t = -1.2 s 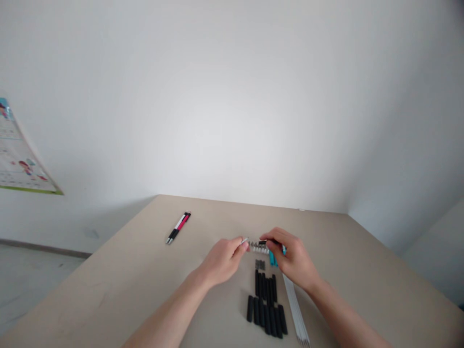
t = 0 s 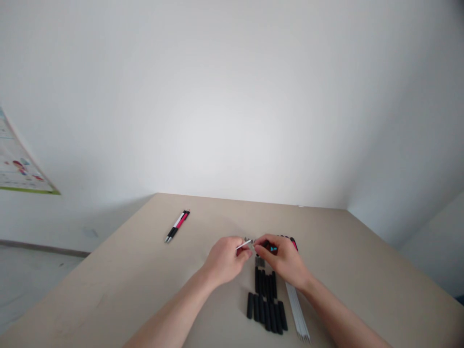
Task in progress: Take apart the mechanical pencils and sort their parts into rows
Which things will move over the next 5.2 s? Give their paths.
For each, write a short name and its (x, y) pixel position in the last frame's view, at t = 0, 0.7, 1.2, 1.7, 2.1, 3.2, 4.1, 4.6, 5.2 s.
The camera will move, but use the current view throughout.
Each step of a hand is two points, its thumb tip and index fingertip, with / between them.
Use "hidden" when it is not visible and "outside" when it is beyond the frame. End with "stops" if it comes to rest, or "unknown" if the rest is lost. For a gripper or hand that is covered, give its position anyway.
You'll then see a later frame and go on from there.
black pen lower barrel tube: (265, 246) (286, 229) (284, 231) (252, 265) (253, 266) hidden (249, 278) stops
thin white pen refill: (244, 245) (251, 252) (251, 255) (242, 234) (242, 235) (242, 235) (265, 245) (323, 322) (308, 309)
left hand: (249, 252)/(243, 260) (249, 259)/(249, 263) (252, 259)/(252, 261) (239, 236)/(242, 246) (239, 238)/(242, 246) (239, 236)/(243, 245) (247, 249)/(246, 259) (238, 250)/(247, 262) (235, 239)/(245, 239)
right hand: (257, 246)/(255, 250) (276, 227)/(277, 230) (273, 230)/(273, 233) (260, 262)/(252, 263) (257, 270)/(249, 272) (254, 277)/(253, 284) (276, 255)/(279, 265) (319, 304)/(327, 316) (289, 274)/(298, 291)

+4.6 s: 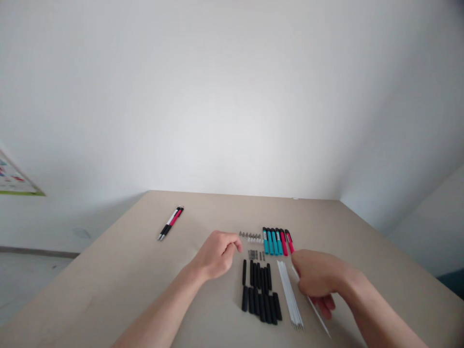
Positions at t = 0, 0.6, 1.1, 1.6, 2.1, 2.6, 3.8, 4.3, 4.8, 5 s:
pink pen upper barrel with black top: (229, 248) (230, 251) (244, 227) (256, 230) (291, 217) (296, 242) (300, 248) stops
thin white pen refill: (316, 311) (302, 300) stops
small white plastic pen part: hidden hidden hidden hidden (235, 227) (227, 222) (242, 239) stops
pink pen with black grip: (173, 222) (173, 222) (173, 222) (173, 222) (173, 222) (173, 222) (173, 222) (173, 222) (173, 222) (180, 211)
left hand: (232, 245)/(242, 257) (229, 234)/(239, 234) (235, 223)/(239, 227) (252, 242)/(251, 246) (236, 228)/(236, 233) (232, 225)/(231, 224) (241, 240)/(242, 242) (240, 239)/(243, 242) (202, 222)/(203, 217) (183, 222)/(181, 216)
right hand: (312, 293)/(320, 305) (284, 266)/(292, 282) (258, 234)/(256, 239) (264, 225)/(262, 228) (293, 209)/(291, 212) (299, 231)/(296, 237) (293, 218)/(293, 224) (293, 218)/(292, 224) (291, 215)/(289, 219) (289, 216)/(287, 220)

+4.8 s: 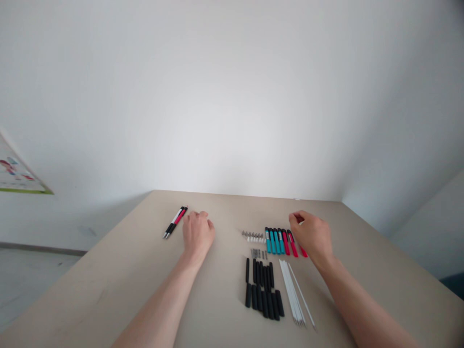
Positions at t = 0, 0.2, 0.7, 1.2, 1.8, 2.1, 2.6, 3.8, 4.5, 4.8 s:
pink pen with black grip: (177, 221) (185, 210) (184, 215) (227, 221) (262, 244) (258, 238) (260, 224) (237, 237) stops
left hand: (206, 221)/(207, 217) (187, 221)/(185, 216) (178, 222)/(178, 219) (218, 233)/(220, 228) (249, 242)/(252, 238) (244, 235)/(246, 233) (244, 221)/(241, 223) (248, 237)/(258, 242) (251, 236)/(252, 243) (251, 240)/(252, 239)
right hand: (293, 216)/(291, 220) (291, 216)/(289, 221) (288, 218)/(285, 221) (271, 231)/(268, 216) (276, 225)/(272, 229) (274, 220)/(271, 226) (272, 221)/(268, 223) (258, 237)/(264, 255) (259, 232)/(264, 248) (257, 234)/(259, 246)

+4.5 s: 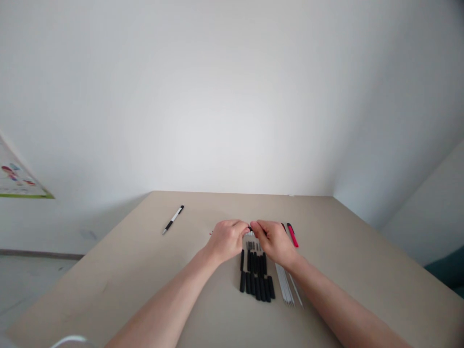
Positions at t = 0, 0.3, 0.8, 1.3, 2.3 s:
right hand: (252, 224)/(257, 240) (251, 227)/(253, 238) (252, 227)/(256, 238) (254, 226)/(252, 228) (250, 229)/(247, 231)

